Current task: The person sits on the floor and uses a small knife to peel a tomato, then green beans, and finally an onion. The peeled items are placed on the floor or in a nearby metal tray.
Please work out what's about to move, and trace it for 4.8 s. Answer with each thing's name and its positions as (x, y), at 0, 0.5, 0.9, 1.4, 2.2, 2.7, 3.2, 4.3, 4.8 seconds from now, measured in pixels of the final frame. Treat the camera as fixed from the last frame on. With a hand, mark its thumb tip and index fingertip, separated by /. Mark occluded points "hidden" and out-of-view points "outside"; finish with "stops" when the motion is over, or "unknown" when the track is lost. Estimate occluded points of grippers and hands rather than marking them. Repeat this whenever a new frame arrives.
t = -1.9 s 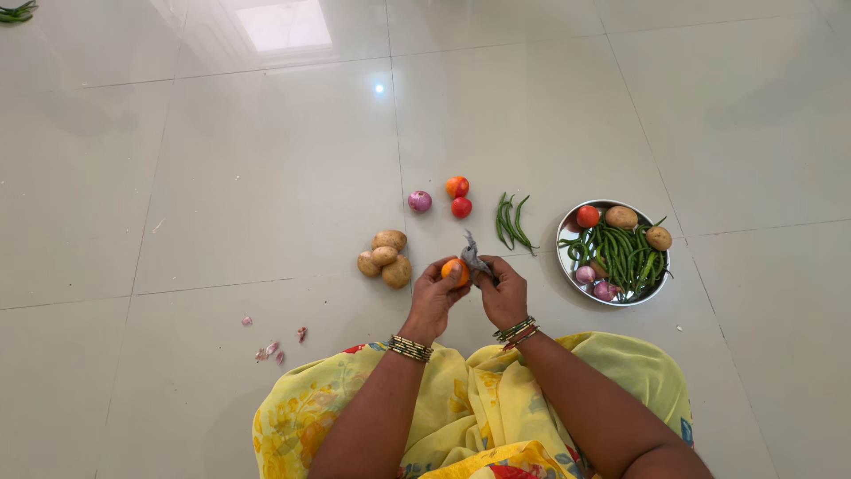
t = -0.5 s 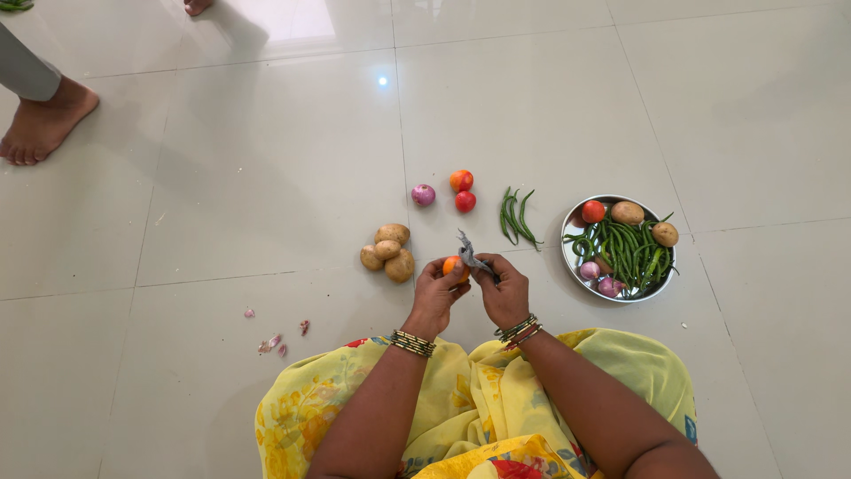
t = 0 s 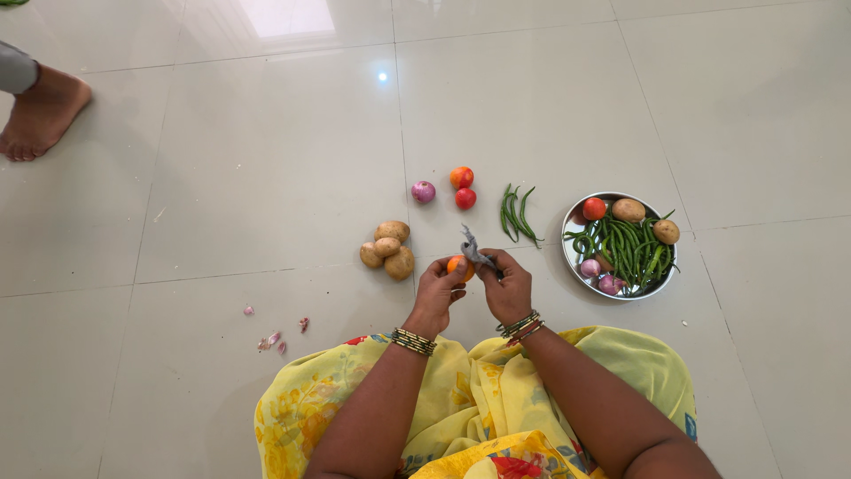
orange tomato: (459, 267) (457, 268) (458, 267) (457, 266) (456, 266) (452, 265) (456, 264) (442, 268) (262, 295)
small grey cloth: (473, 250) (474, 249) (474, 249) (475, 250) (472, 249) (471, 250) (473, 253) (549, 243) (820, 344)
left hand: (463, 261)/(459, 262) (460, 260)/(459, 258) (459, 260)/(461, 255) (457, 257)/(456, 254) (458, 258)/(458, 252) (454, 256)/(455, 252) (459, 256)/(456, 252) (431, 259)/(438, 260) (217, 301)/(259, 292)
right hand: (480, 265)/(479, 255) (480, 264)/(477, 254) (479, 264)/(477, 253) (480, 264)/(478, 255) (479, 262)/(477, 253) (478, 266)/(474, 255) (482, 265)/(479, 255) (552, 249)/(559, 231) (826, 345)/(823, 343)

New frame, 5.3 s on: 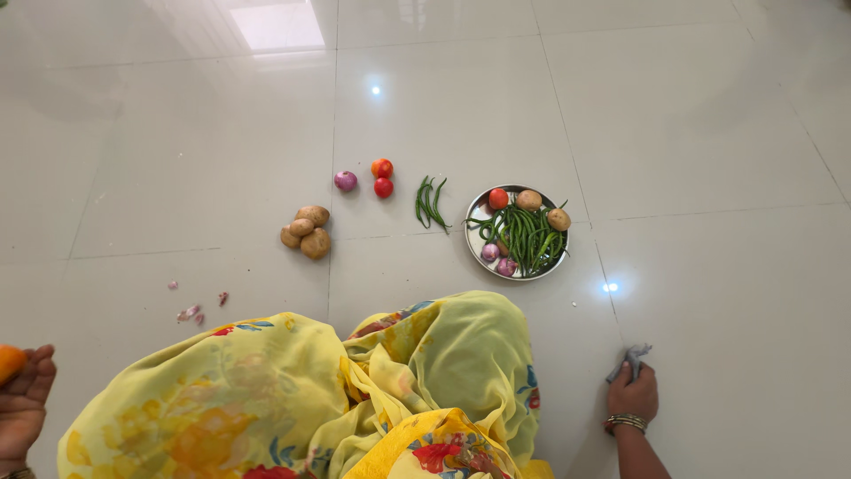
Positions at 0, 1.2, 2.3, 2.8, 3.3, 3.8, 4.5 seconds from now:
orange tomato: (8, 362) hidden (145, 309) (314, 267) (322, 273) stops
small grey cloth: (632, 361) (566, 367) (574, 355) (365, 245) (329, 264) stops
left hand: outside/(23, 354) (117, 395)/(112, 410) (117, 298)/(134, 297) (301, 256)/(313, 261) (316, 262)/(325, 266) (316, 264)/(319, 270) (318, 267)/(318, 271)
right hand: (627, 360)/(640, 360) (575, 373)/(587, 371) (565, 351)/(582, 354) (361, 243)/(369, 236) (336, 272)/(334, 264) stops

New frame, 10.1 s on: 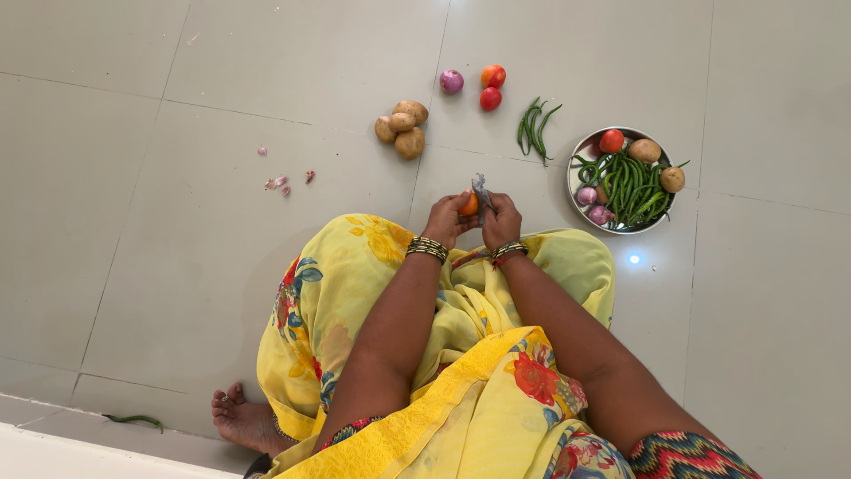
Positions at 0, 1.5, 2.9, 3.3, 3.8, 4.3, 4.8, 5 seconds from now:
orange tomato: (467, 204) (470, 205) (459, 213) (459, 217) (474, 224) (466, 223) stops
small grey cloth: (481, 196) (485, 198) (524, 213) (516, 218) (483, 217) (477, 218) stops
left hand: (467, 189)/(467, 197) (474, 195)/(468, 199) (459, 203)/(461, 207) (456, 205)/(458, 211) (471, 217)/(472, 219) stops
right hand: (488, 204)/(486, 196) (491, 207)/(487, 199) (530, 218)/(532, 208) (519, 218)/(530, 208) (491, 227)/(486, 216) stops

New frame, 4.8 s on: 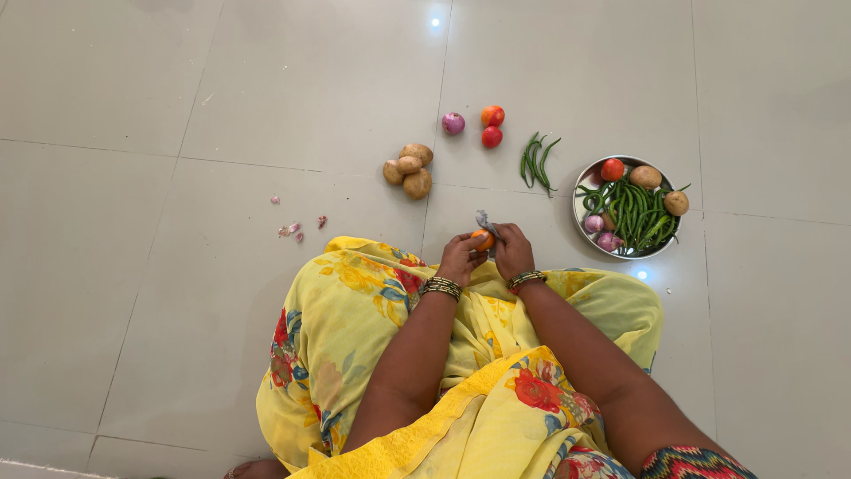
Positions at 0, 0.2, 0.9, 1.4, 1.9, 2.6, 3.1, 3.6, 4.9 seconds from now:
orange tomato: (481, 239) (479, 237) (478, 234) (473, 233) (475, 238) (473, 238) (470, 233) (468, 236) (457, 240)
left hand: (483, 234)/(479, 234) (478, 230)/(477, 231) (478, 228)/(475, 228) (475, 228)/(473, 227) (479, 232)/(475, 230) (476, 231)/(472, 233) (470, 228)/(468, 228) (471, 232)/(465, 233) (457, 234)/(456, 236)
right hand: (500, 238)/(493, 226) (499, 239)/(493, 227) (498, 238)/(491, 227) (498, 238)/(490, 225) (495, 239)/(488, 228) (494, 239)/(487, 228) (492, 241)/(486, 230) (492, 240)/(484, 226) (485, 241)/(476, 230)

